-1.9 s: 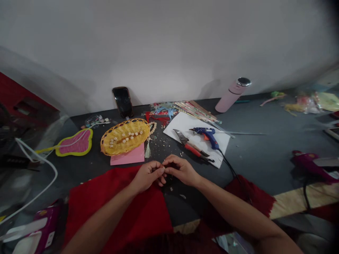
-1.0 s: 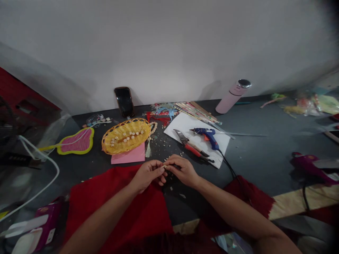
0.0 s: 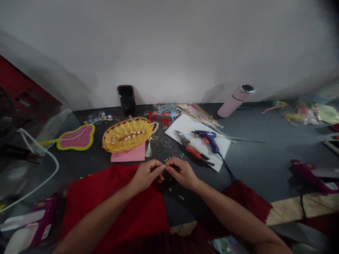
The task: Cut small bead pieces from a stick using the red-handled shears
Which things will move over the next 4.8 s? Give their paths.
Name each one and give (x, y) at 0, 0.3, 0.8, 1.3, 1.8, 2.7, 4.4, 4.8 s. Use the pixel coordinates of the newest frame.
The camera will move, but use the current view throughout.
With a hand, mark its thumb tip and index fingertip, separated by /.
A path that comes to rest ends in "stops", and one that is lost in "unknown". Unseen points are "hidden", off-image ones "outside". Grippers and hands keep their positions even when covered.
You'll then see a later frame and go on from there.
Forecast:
small pale stick: (164, 167) (163, 168) (162, 166) (162, 167) (163, 167) (165, 167) (157, 157) (156, 155)
left hand: (164, 167)/(164, 170) (165, 170)/(165, 173) (163, 169)/(165, 165) (163, 169)/(164, 168) (164, 168)/(164, 169) (164, 168)/(165, 172) (157, 158)/(158, 160) (156, 157)/(157, 157)
right hand: (166, 167)/(165, 169) (166, 168)/(166, 171) (168, 164)/(170, 169) (167, 165)/(169, 169) (167, 165)/(169, 170) (168, 165)/(168, 169) (189, 150)/(189, 146) (190, 147)/(191, 147)

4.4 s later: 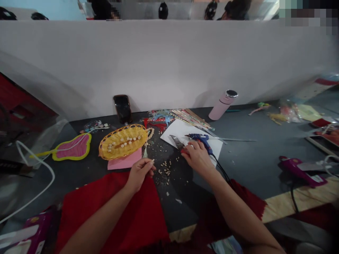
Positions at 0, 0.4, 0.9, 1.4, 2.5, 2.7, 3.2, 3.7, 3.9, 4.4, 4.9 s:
red-handled shears: (184, 150) (184, 148) (178, 157) (170, 163) (176, 159) (175, 160) (168, 166) (166, 167) (165, 167) (165, 168) (165, 171)
small pale stick: (153, 162) (152, 159) (147, 156) (145, 154) (145, 153) (146, 151) (146, 154) (145, 156) (145, 156) (144, 157) (145, 161)
left hand: (153, 162)/(154, 165) (152, 161)/(153, 162) (147, 158)/(149, 158) (144, 156)/(146, 156) (145, 156)/(146, 157) (145, 156)/(146, 157) (146, 157)/(147, 155) (148, 157)/(149, 157) (148, 158)/(149, 157) (148, 158)/(150, 158) (148, 161)/(150, 163)
right hand: (184, 153)/(184, 149) (184, 150)/(185, 150) (178, 163)/(179, 163) (176, 171)/(168, 168) (176, 167)/(173, 166) (176, 169)/(167, 161) (173, 171)/(163, 163) (172, 173)/(162, 164) (171, 172)/(162, 165) (170, 173)/(163, 161) (171, 175)/(161, 160)

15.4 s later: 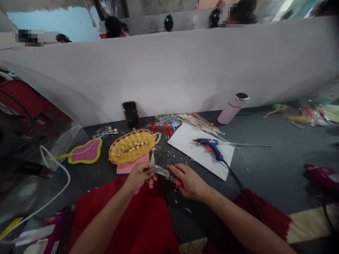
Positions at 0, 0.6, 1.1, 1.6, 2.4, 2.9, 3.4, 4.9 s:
red-handled shears: (175, 180) (173, 177) (175, 179) (176, 181) (174, 178) (175, 179) (176, 181) (188, 155)
right hand: (180, 183)/(168, 168) (179, 182)/(169, 164) (180, 183)/(168, 167) (181, 184)/(168, 169) (180, 182)/(168, 164) (181, 184)/(168, 166) (181, 185)/(168, 168) (184, 156)/(180, 150)

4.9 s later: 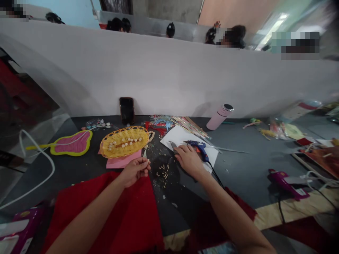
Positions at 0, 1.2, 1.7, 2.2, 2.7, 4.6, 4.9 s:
small pale stick: (148, 161) (148, 161) (148, 161) (148, 161) (148, 162) (152, 167) hidden
left hand: (149, 163)/(149, 163) (148, 163)/(149, 163) (148, 163)/(149, 164) (148, 163)/(149, 163) (148, 164)/(149, 164) (152, 173)/(153, 171) unknown

